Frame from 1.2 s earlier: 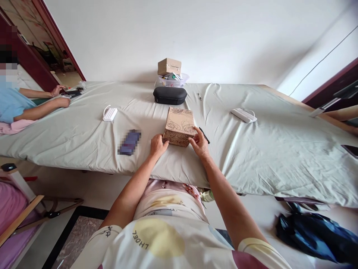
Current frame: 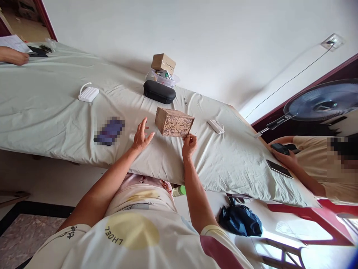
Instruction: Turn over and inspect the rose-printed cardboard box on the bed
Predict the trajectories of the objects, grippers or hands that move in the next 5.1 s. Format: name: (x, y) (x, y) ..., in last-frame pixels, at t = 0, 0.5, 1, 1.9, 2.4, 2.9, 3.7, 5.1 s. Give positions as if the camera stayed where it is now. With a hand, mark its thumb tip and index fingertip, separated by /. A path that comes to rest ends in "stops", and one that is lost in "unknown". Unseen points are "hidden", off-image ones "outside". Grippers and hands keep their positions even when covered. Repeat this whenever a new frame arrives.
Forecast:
rose-printed cardboard box: (174, 123) (162, 125) (164, 123) (161, 123) (159, 121) (161, 121) stops
left hand: (154, 132)/(146, 117) (152, 132)/(152, 125) (157, 142)/(152, 124) (149, 136)/(148, 124) (151, 134)/(148, 128) (153, 132)/(142, 118) (148, 133)/(146, 129) (146, 134)/(147, 130)
right hand: (189, 134)/(186, 136) (180, 137)/(181, 133) (161, 147)/(165, 141) (166, 142)/(168, 130) (162, 142)/(164, 140) (173, 137)/(171, 133) (167, 139)/(170, 131) (165, 140)/(169, 144)

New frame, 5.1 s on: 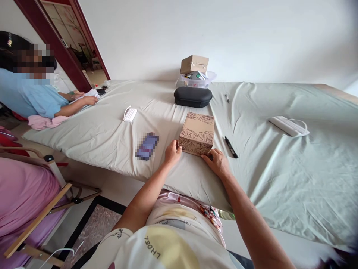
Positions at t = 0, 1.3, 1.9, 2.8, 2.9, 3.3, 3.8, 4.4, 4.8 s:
rose-printed cardboard box: (197, 134) (194, 134) (199, 135) (196, 136) (196, 136) (197, 136) (203, 140) stops
left hand: (179, 147)/(180, 144) (175, 146)/(174, 139) (193, 154)/(189, 142) (185, 146)/(174, 132) (186, 148)/(176, 133) (186, 151)/(178, 134) (178, 145)/(178, 139) (183, 144)/(181, 134) (185, 147)/(186, 137)
right hand: (202, 154)/(208, 158) (197, 157)/(200, 159) (193, 157)/(189, 147) (213, 150)/(224, 136) (213, 150)/(224, 136) (213, 152)/(219, 139) (230, 150)/(233, 141) (224, 148)/(225, 140) (207, 150)/(206, 138)

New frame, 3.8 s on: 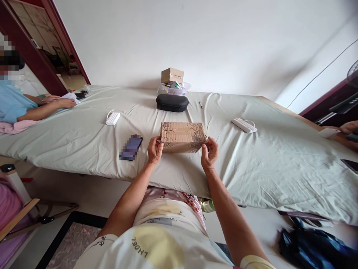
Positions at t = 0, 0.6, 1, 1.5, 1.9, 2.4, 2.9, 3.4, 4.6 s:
left hand: (161, 142)/(161, 138) (166, 142)/(164, 133) (168, 145)/(168, 136) (168, 146)/(170, 136) (165, 146)/(165, 133) (163, 147)/(161, 132) (163, 143)/(161, 134) (175, 150)/(178, 142) (163, 148)/(161, 143)
right hand: (203, 144)/(205, 136) (199, 143)/(200, 136) (186, 146)/(185, 135) (182, 147)/(178, 136) (196, 144)/(203, 133) (191, 148)/(193, 139) (199, 142)/(201, 137) (183, 148)/(181, 139) (190, 150)/(194, 146)

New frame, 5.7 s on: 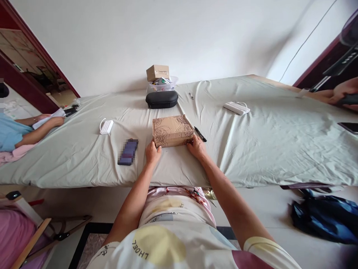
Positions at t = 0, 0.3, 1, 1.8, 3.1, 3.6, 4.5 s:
left hand: (159, 147)/(156, 142) (158, 147)/(156, 143) (157, 146)/(154, 142) (158, 146)/(155, 142) (160, 142)/(157, 134) (162, 146)/(156, 132) (161, 144)/(151, 132)
right hand: (188, 144)/(189, 137) (188, 144)/(188, 136) (187, 144)/(188, 134) (187, 143)/(187, 135) (195, 133)/(196, 131) (189, 139)/(191, 128) (183, 146)/(185, 146)

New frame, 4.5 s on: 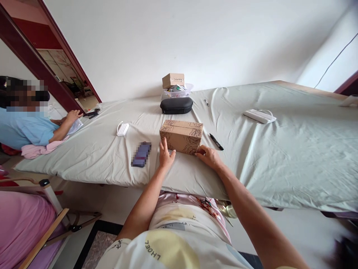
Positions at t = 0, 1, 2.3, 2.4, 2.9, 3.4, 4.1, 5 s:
rose-printed cardboard box: (181, 137) (185, 137) (188, 137) (186, 137) (182, 138) (187, 134) stops
left hand: (174, 150)/(164, 137) (176, 153)/(175, 147) (170, 150)/(168, 141) (167, 151)/(169, 143) (169, 154)/(170, 148) unknown
right hand: (196, 153)/(199, 154) (195, 153)/(195, 153) (206, 144)/(203, 144) (204, 145)/(203, 144) (194, 155)/(195, 152) (203, 147)/(203, 146) (201, 145)/(205, 138) (195, 151)/(198, 154)

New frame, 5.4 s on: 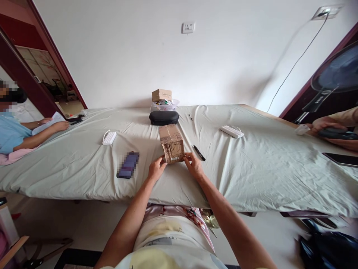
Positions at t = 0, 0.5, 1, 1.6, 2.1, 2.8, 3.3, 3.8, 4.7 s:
left hand: (165, 163)/(165, 156) (157, 157)/(160, 154) (166, 160)/(163, 154) (161, 160)/(162, 157) (158, 158)/(159, 156) (167, 161)/(165, 151) (160, 159)/(163, 153) (158, 158)/(152, 149) (158, 156)/(155, 152)
right hand: (184, 157)/(185, 157) (191, 154)/(190, 152) (191, 155)/(190, 154) (179, 160)/(185, 148) (180, 162)/(181, 151) (177, 163)/(174, 156) (189, 152)/(188, 145) (187, 155)/(188, 153) (189, 156)/(189, 149)

